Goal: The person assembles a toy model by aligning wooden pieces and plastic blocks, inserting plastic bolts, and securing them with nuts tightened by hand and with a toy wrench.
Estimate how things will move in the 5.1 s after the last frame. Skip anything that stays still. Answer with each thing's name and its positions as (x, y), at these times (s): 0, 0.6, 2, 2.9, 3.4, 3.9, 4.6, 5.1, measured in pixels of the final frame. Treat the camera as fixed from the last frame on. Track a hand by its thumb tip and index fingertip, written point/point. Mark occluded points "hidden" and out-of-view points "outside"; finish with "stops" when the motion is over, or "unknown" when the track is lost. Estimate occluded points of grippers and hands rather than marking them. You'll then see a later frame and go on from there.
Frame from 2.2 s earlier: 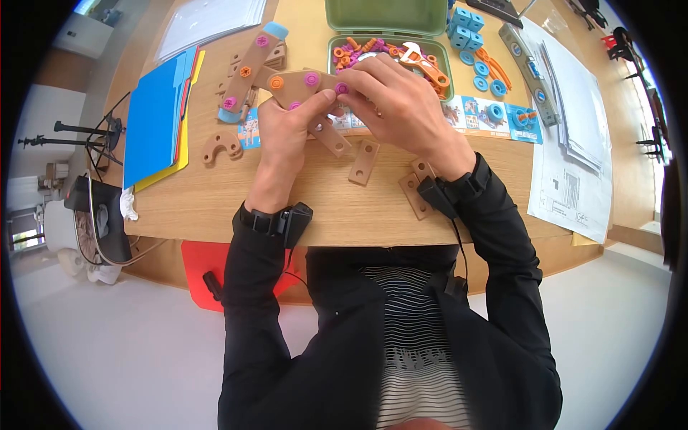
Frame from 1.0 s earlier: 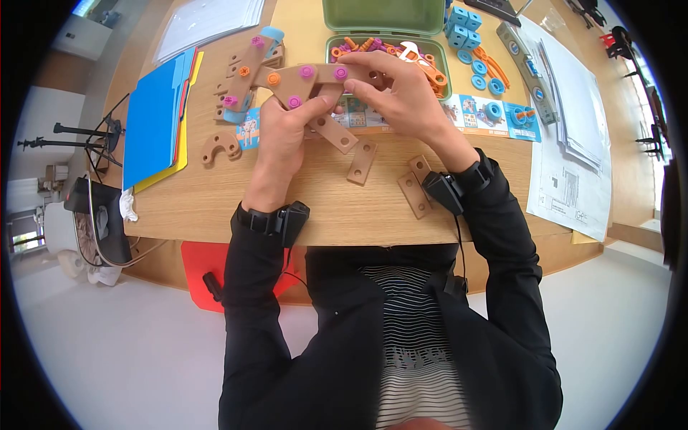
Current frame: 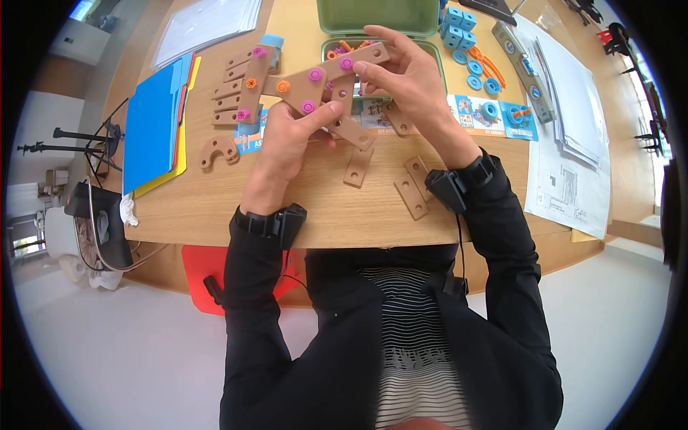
wooden toy model with bolts and blue blocks: (303, 89) (276, 85) (263, 84) (249, 89) (263, 85) (271, 83) (266, 85) (256, 86)
purple plastic bolt: hidden hidden hidden hidden (331, 86) (320, 97) (313, 93) (303, 88)
left hand: (337, 105)/(337, 99) (315, 90)/(315, 85) (297, 89)/(299, 85) (279, 85)/(277, 79) (294, 87)/(297, 84) (305, 89)/(311, 87) (301, 85)/(305, 79) (291, 84)/(294, 80)
right hand: (354, 65)/(357, 42) (334, 107)/(336, 111) (351, 54)/(354, 53) (354, 85)/(351, 78) (348, 92)/(336, 86) (340, 97)/(325, 78) (386, 49)/(377, 44) (402, 66)/(394, 64)

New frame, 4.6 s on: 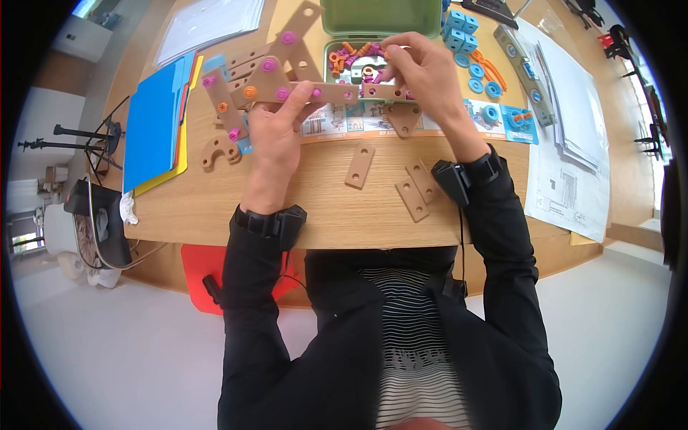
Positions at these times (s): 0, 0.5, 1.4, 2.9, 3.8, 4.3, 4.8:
wooden toy model with bolts and blue blocks: (269, 85) (259, 86) (260, 85) (245, 89) (246, 90) (246, 89) (254, 87)
short wooden plank with holes: (384, 91) (384, 91) (384, 91) (356, 83) (334, 72) stops
purple plastic bolt: (316, 94) (305, 89) (306, 89) (291, 86) (292, 86) (293, 87) (301, 89)
left hand: (304, 86)/(308, 80) (294, 84)/(296, 81) (296, 83)/(297, 79) (278, 81)/(278, 77) (279, 82)/(279, 77) (281, 82)/(281, 76) (289, 83)/(291, 79)
right hand: (389, 51)/(380, 46) (404, 68)/(396, 66) (410, 59)/(400, 51) (369, 91)/(354, 86) (357, 109)/(346, 95) (355, 111)/(348, 102) (350, 107)/(355, 101)

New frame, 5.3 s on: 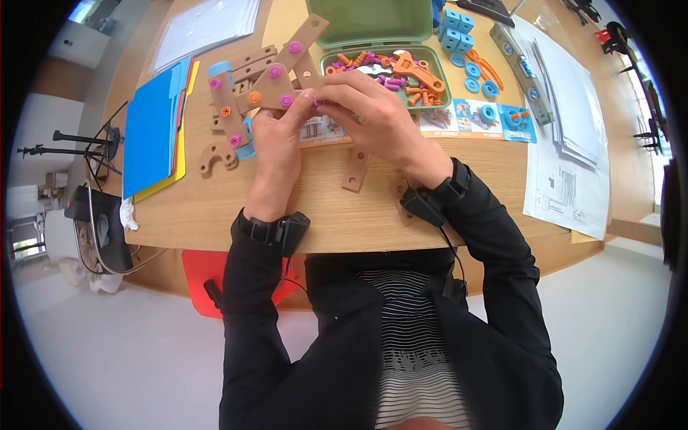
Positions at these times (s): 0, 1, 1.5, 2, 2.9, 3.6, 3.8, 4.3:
wooden toy model with bolts and blue blocks: (273, 90) (280, 90) (279, 90) (280, 90) (282, 89) (316, 109) (335, 125) (369, 147)
purple plastic nut: (317, 103) (324, 103) (324, 100) (323, 103) (324, 106) (329, 155) (333, 176) (345, 191)
left hand: (307, 94)/(311, 90) (312, 101)/(315, 94) (309, 101)/(312, 95) (311, 100)/(317, 97) (313, 104)/(316, 96) (315, 147)/(336, 122) (327, 162)/(349, 132) (363, 211)/(356, 173)
right hand: (325, 110)/(318, 95) (330, 113)/(326, 97) (333, 107)/(339, 99) (335, 113)/(338, 103) (345, 114)/(339, 104) (392, 108)/(393, 100) (401, 147)/(396, 158) (420, 187)/(401, 174)

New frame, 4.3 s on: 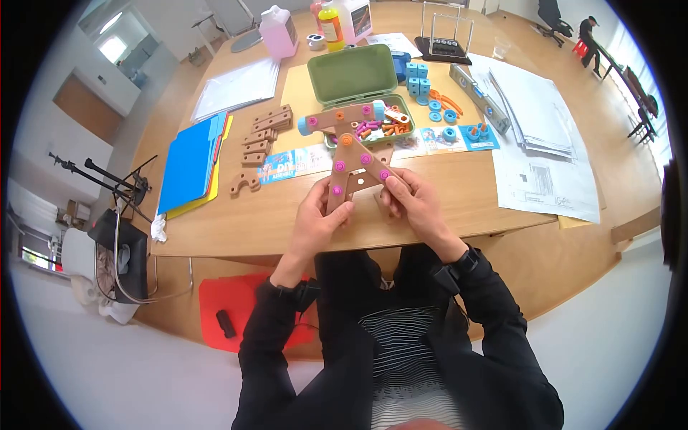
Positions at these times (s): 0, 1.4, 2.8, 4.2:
wooden toy model with bolts and blue blocks: (350, 156) (349, 165) (335, 187) (313, 196)
orange toy wrench: (396, 116) (396, 116) (396, 116) (386, 134)
purple plastic nut: (337, 190) (335, 201) hidden (326, 224)
left hand: (350, 202)/(345, 179) (349, 204)/(339, 189) (351, 200)/(354, 185) (337, 192)/(338, 185)
right hand: (390, 179)/(377, 176) (375, 196)/(381, 171) (370, 208)/(370, 181) (406, 135)/(397, 123)

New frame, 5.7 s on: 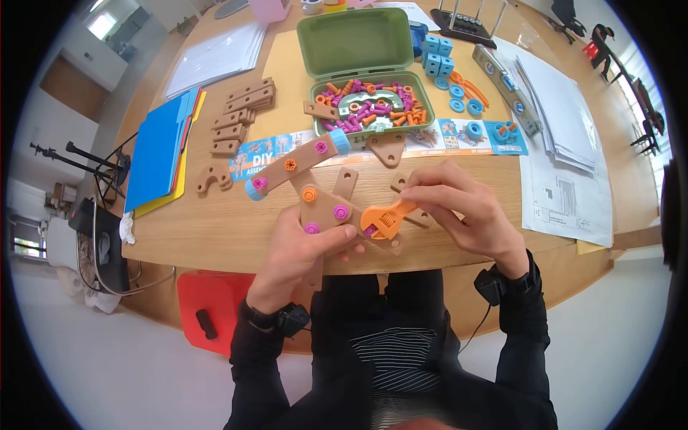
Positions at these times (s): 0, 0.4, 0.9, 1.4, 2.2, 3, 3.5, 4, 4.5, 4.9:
wooden toy model with bolts and blue blocks: (321, 212) (310, 207) (310, 204) (307, 194) (324, 205) (332, 216) (331, 213) (320, 203) (311, 198) (314, 199)
orange toy wrench: (394, 214) (388, 215) (377, 235) (392, 235) (374, 249) (373, 257) (373, 255) (372, 249) (367, 251) (367, 255)
purple plastic nut: hidden hidden hidden (330, 243) (339, 259) (345, 269) (347, 264) (344, 251) stops
left hand: (353, 227)/(354, 214) (342, 219)/(345, 207) (342, 211)/(343, 200) (330, 206)/(336, 203) (330, 235)/(340, 223) (331, 263)/(347, 231) (339, 276)/(348, 226) (338, 262)/(334, 208) (334, 258)/(323, 208) (333, 256)/(325, 208)
right hand: (426, 211)/(411, 196) (417, 225)/(407, 206) (389, 258)/(391, 236) (415, 244)/(407, 228) (398, 244)/(389, 234) (396, 249)/(388, 241) (394, 250)/(387, 241) (392, 249)/(384, 239) (388, 256)/(379, 245) (387, 258)/(377, 248)

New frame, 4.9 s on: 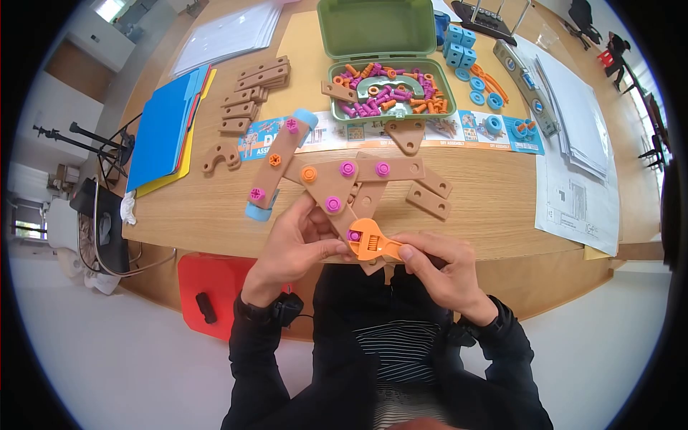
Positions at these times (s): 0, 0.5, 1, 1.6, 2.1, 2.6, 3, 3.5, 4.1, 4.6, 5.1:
wooden toy model with bolts and blue blocks: (330, 183) (320, 183) (322, 184) (343, 196) (335, 193) (332, 188) (325, 180) (321, 178) (350, 202) (353, 177) (352, 176)
orange toy wrench: (383, 245) (382, 242) (385, 242) (386, 241) (381, 238) (380, 241) (377, 247) (399, 255) (462, 194) (453, 208) (451, 219)
purple plastic nut: (355, 236) (350, 231) (351, 233) (359, 251) (354, 245) (352, 239) (349, 232) (347, 227) (360, 260) (338, 235) (329, 231)
left hand: (347, 244)/(341, 193) (343, 237)/(337, 194) (344, 238)/(338, 196) (348, 252)/(353, 210) (344, 246)/(347, 207) (337, 240)/(341, 202) (339, 233)/(337, 195) (339, 232)/(335, 192) (348, 262)/(355, 215) (331, 229)/(348, 192) (354, 233)/(358, 193)
right hand: (404, 250)/(393, 238) (402, 248)/(394, 236) (407, 248)/(398, 236) (411, 232)/(404, 220) (406, 233)/(400, 223) (403, 244)/(399, 233) (397, 257)/(390, 245) (413, 258)/(400, 246) (432, 208)/(434, 197) (429, 215)/(419, 221) (428, 225)/(417, 229)

